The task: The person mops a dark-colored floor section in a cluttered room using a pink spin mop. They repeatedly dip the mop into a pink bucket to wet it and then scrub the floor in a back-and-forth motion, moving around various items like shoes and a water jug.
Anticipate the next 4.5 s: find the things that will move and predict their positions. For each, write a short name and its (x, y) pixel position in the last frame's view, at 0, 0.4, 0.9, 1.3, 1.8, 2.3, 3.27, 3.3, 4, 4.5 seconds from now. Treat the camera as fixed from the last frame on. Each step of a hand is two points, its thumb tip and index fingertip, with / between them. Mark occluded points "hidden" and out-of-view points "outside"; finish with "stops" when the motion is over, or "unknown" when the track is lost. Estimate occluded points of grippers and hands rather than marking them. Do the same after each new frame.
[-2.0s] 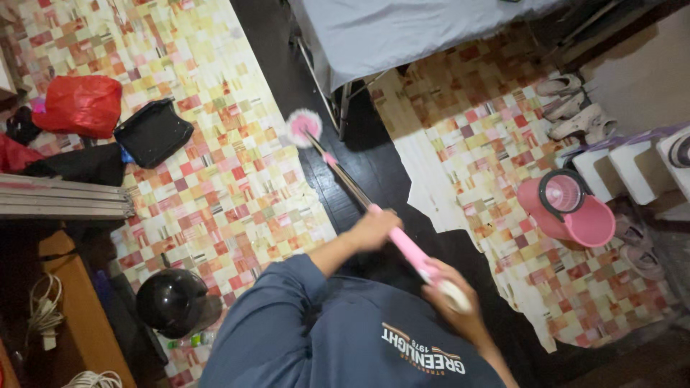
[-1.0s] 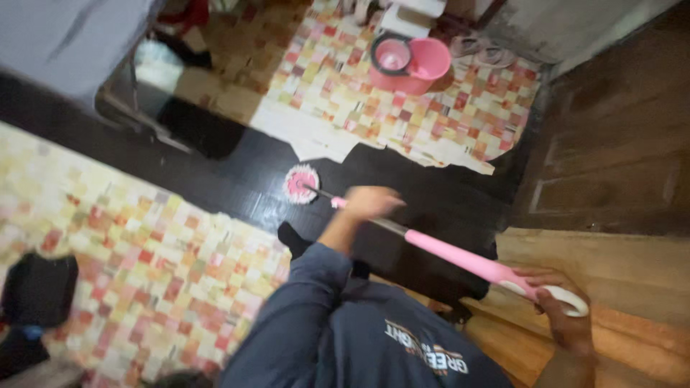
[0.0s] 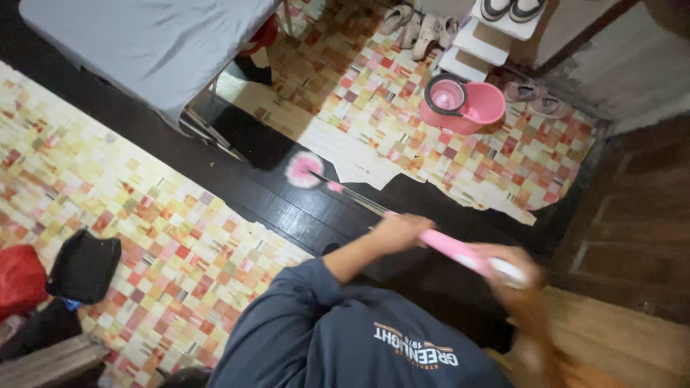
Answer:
pink spin mop: (401, 222) (396, 226) (335, 182) (479, 264) (418, 196) (448, 248) (251, 292) (248, 293) (367, 225) (303, 296)
left hand: (422, 246)/(429, 230) (410, 247)/(418, 239) (342, 200)/(354, 192) (488, 290)/(498, 284) (424, 226)/(426, 206) (467, 299)/(481, 286) (161, 385)/(165, 346) (153, 384)/(159, 351) (341, 264)/(337, 262) (200, 353)/(204, 336)
right hand: (476, 264)/(474, 253) (491, 290)/(490, 284) (373, 235)/(373, 228) (593, 387)/(594, 383) (442, 272)/(450, 260) (481, 338)/(497, 329) (258, 327)/(253, 290) (257, 326)/(252, 289) (364, 292)/(377, 258) (298, 313)/(297, 282)

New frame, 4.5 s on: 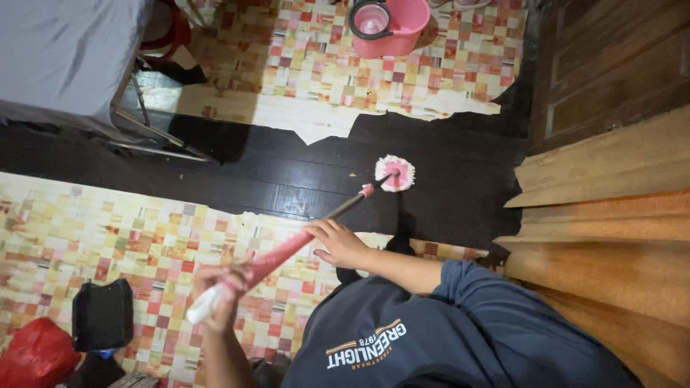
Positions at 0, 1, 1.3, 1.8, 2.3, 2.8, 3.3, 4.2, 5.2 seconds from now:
pink spin mop: (317, 227) (327, 223) (285, 253) (433, 194) (417, 129) (485, 95) (464, 45) outside (526, 12)
left hand: (237, 290)/(237, 275) (269, 287)/(267, 281) (160, 340)/(164, 335) (400, 255)/(401, 251) (417, 182)/(422, 180) (484, 127)/(495, 124) (471, 64)/(482, 55) (525, 17)/(532, 11) (556, 39)/(571, 31)
right hand: (318, 254)/(307, 225) (322, 244)/(318, 218) (270, 276)/(262, 255) (418, 204)/(416, 191) (389, 160)/(390, 149) (457, 126)/(459, 119) (426, 92)/(431, 81) (496, 41)/(496, 17) (505, 61)/(494, 47)

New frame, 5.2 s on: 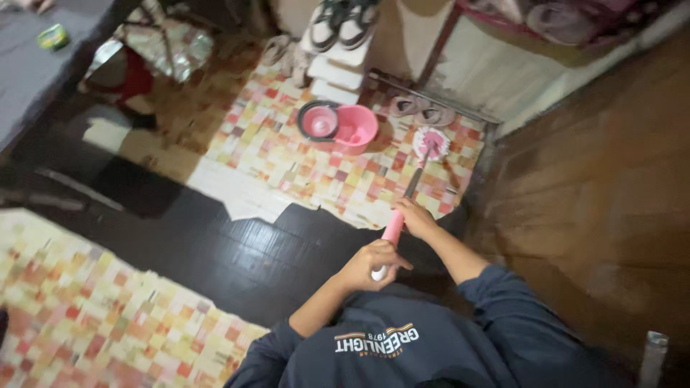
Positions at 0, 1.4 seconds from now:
pink spin mop: (404, 203) outside
left hand: (393, 269)/(405, 268) outside
right hand: (401, 223)/(391, 209) (249, 384)/(230, 370)

